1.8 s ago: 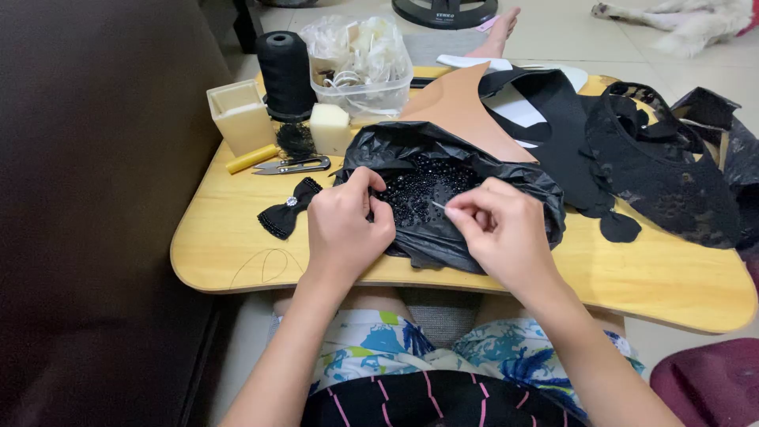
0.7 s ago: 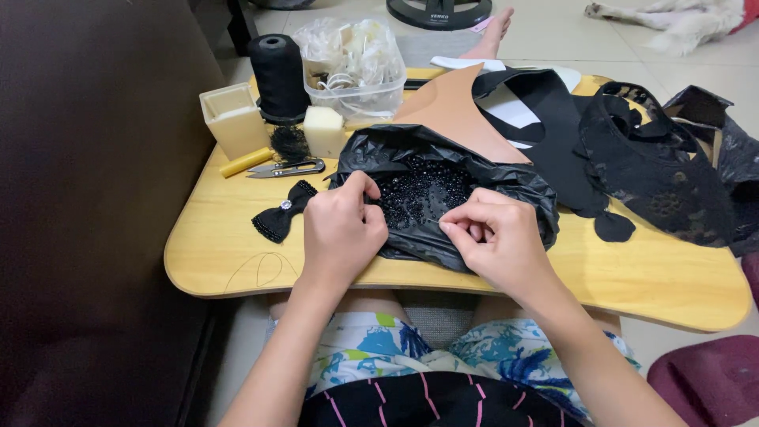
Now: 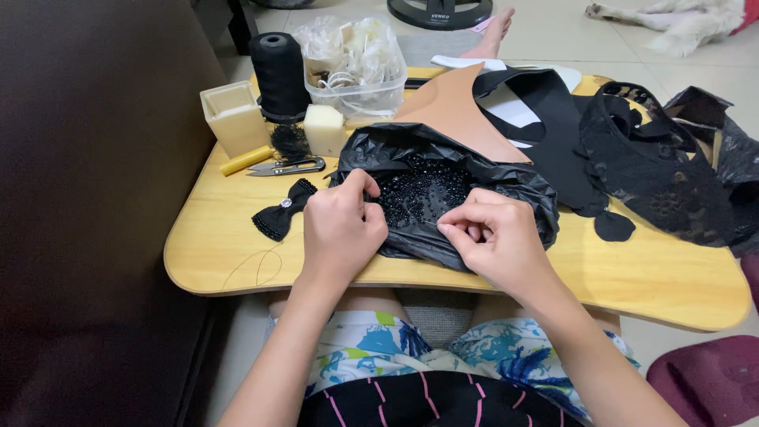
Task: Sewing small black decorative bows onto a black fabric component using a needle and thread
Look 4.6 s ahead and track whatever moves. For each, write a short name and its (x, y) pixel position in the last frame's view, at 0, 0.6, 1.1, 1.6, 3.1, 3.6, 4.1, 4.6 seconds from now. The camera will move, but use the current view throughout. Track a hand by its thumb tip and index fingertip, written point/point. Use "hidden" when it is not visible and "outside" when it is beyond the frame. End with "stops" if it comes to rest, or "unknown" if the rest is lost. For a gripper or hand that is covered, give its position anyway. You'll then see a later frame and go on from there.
sewing needle with black thread: (434, 223) (434, 219) (428, 218) (424, 219) (429, 217) (428, 217) (429, 216) (423, 208)
right hand: (450, 229)/(441, 227) (450, 227)/(439, 223) (442, 225)/(434, 222) (438, 225)/(432, 222) (444, 224)/(434, 223) (445, 220)/(434, 218) (445, 222)/(435, 220) (438, 217)/(424, 200)

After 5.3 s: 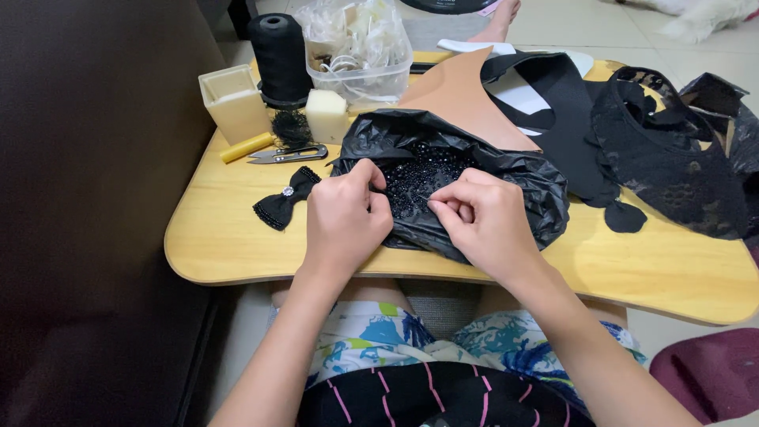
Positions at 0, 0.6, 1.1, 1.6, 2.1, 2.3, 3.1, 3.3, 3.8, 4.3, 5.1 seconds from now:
sewing needle with black thread: (426, 199) (425, 200) (422, 200) (421, 191) (425, 194) (423, 195) (433, 200) (431, 199) (426, 196) (425, 157) (400, 142)
left hand: (367, 197)/(377, 192) (367, 196)/(377, 193) (367, 195)/(377, 191) (367, 197)/(378, 192) (367, 196)/(377, 193) (367, 196)/(377, 192) (367, 197)/(377, 194) (367, 199)/(378, 194) (368, 196)/(377, 193) (389, 170)/(398, 167) (381, 167)/(381, 176)
right hand: (440, 208)/(432, 206) (439, 207)/(429, 206) (436, 208)/(425, 204) (434, 196)/(424, 192) (437, 201)/(429, 200) (437, 202)/(427, 201) (446, 205)/(437, 205) (445, 205)/(436, 205) (438, 205)/(425, 196) (436, 163)/(429, 157) (438, 122)/(431, 122)

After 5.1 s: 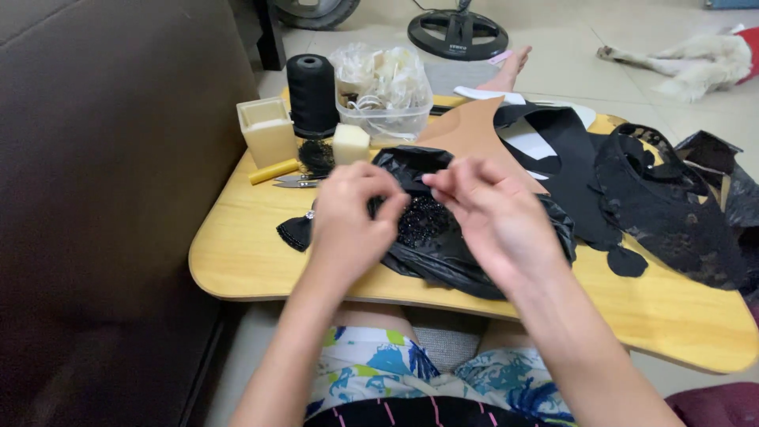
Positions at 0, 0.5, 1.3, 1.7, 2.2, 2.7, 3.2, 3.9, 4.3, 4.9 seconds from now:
black beaded bow with rhinestone: (305, 223) (306, 217) (419, 234) (419, 225) (427, 238) (450, 242) (445, 248) (293, 224) (294, 227) (421, 227)
sewing needle with black thread: (421, 178) (504, 144) (427, 198) (454, 189) (454, 199) (461, 198) (460, 201) (493, 177) (472, 182) (431, 192)
left hand: (401, 199)/(401, 207) (325, 159)/(328, 172) (426, 216)/(421, 227) (432, 237)/(428, 210) (448, 216)/(446, 204) (459, 211)/(454, 202) (446, 215)/(445, 207) (286, 195)/(284, 186) (289, 198)/(283, 187) (411, 197)/(406, 190)
right hand: (457, 163)/(451, 162) (513, 151)/(509, 148) (430, 206)/(429, 236) (458, 200)/(454, 211) (460, 210)/(463, 206) (461, 208)/(470, 205) (461, 209)/(473, 201) (503, 190)/(502, 183) (557, 152)/(549, 154) (439, 213)/(422, 223)

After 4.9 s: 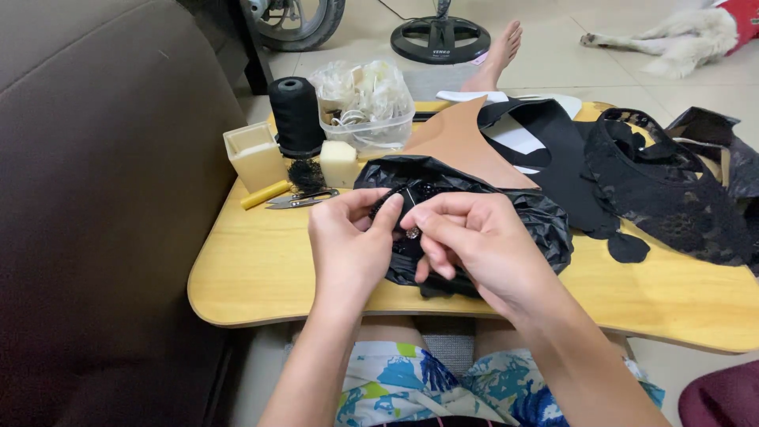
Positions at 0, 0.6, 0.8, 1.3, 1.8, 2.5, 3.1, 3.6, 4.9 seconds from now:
black beaded bow with rhinestone: (409, 232) (417, 232) (418, 232) (418, 232) (421, 231) (421, 232) (411, 214) (425, 235) (350, 267)
sewing needle with black thread: (410, 198) (420, 202) (420, 202) (422, 203) (425, 202) (424, 203) (420, 191) (417, 181) (560, 149)
left hand: (394, 204)/(389, 198) (408, 208)/(404, 200) (409, 207)/(404, 199) (409, 209)/(405, 199) (404, 198)/(404, 194) (409, 201)/(407, 197) (419, 206)/(419, 203) (414, 203)/(421, 201) (370, 257)/(377, 247)
right hand: (420, 219)/(404, 230) (433, 213)/(424, 232) (434, 214)/(425, 232) (435, 216)/(426, 232) (432, 215)/(422, 226) (431, 216)/(423, 228) (434, 218)/(421, 224) (426, 207)/(437, 214) (563, 156)/(558, 162)

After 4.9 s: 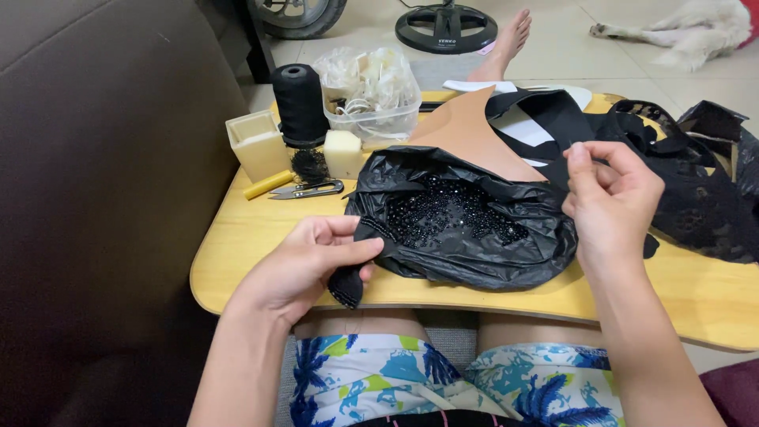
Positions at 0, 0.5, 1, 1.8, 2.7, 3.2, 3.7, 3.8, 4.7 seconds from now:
black beaded bow with rhinestone: (356, 261) (399, 238) (418, 234) (424, 234) (427, 233) (417, 222) (328, 187) (300, 184) (428, 210)
sewing needle with black thread: (573, 144) hidden hidden hidden hidden hidden (485, 167) (486, 167) hidden
left hand: (377, 251)/(383, 241) (420, 223)/(423, 229) (437, 212)/(446, 219) (448, 213)/(446, 218) (450, 212)/(451, 214) (428, 212)/(430, 213) (336, 189)/(331, 196) (306, 180)/(302, 181) (413, 192)/(407, 185)
right hand: (575, 151)/(570, 157) (510, 182)/(507, 179) (460, 212)/(461, 208) (460, 204)/(457, 207) (447, 221)/(447, 200) (434, 211)/(435, 189) (490, 173)/(476, 187) (494, 173)/(484, 187) (449, 179)/(441, 176)

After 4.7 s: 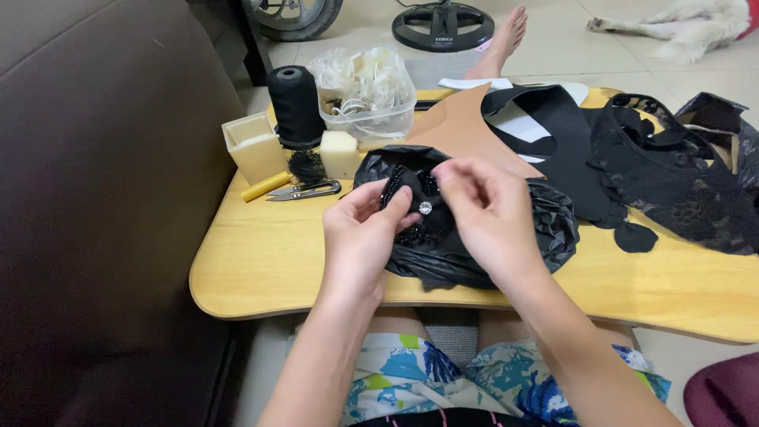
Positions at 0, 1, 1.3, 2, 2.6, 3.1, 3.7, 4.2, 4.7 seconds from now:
black beaded bow with rhinestone: (423, 208) (405, 199) (404, 206) (406, 207) (414, 209) (427, 214) (412, 228) (339, 215) (326, 254)
sewing needle with black thread: hidden (402, 195) (403, 196) (406, 193) (411, 186) (435, 174) hidden hidden hidden
left hand: (407, 190)/(402, 183) (392, 195)/(385, 189) (391, 191)/(388, 186) (392, 188)/(393, 190) (402, 192)/(404, 185) (419, 202)/(433, 212) (394, 199)/(405, 196) (313, 182)/(321, 180) (316, 222)/(327, 231)
right hand: (443, 176)/(435, 174) (416, 206)/(409, 211) (424, 207)/(413, 212) (422, 204)/(413, 212) (422, 191)/(419, 200) (445, 172)/(432, 183) (463, 166)/(451, 163) (584, 133)/(570, 143) (573, 141)/(556, 152)

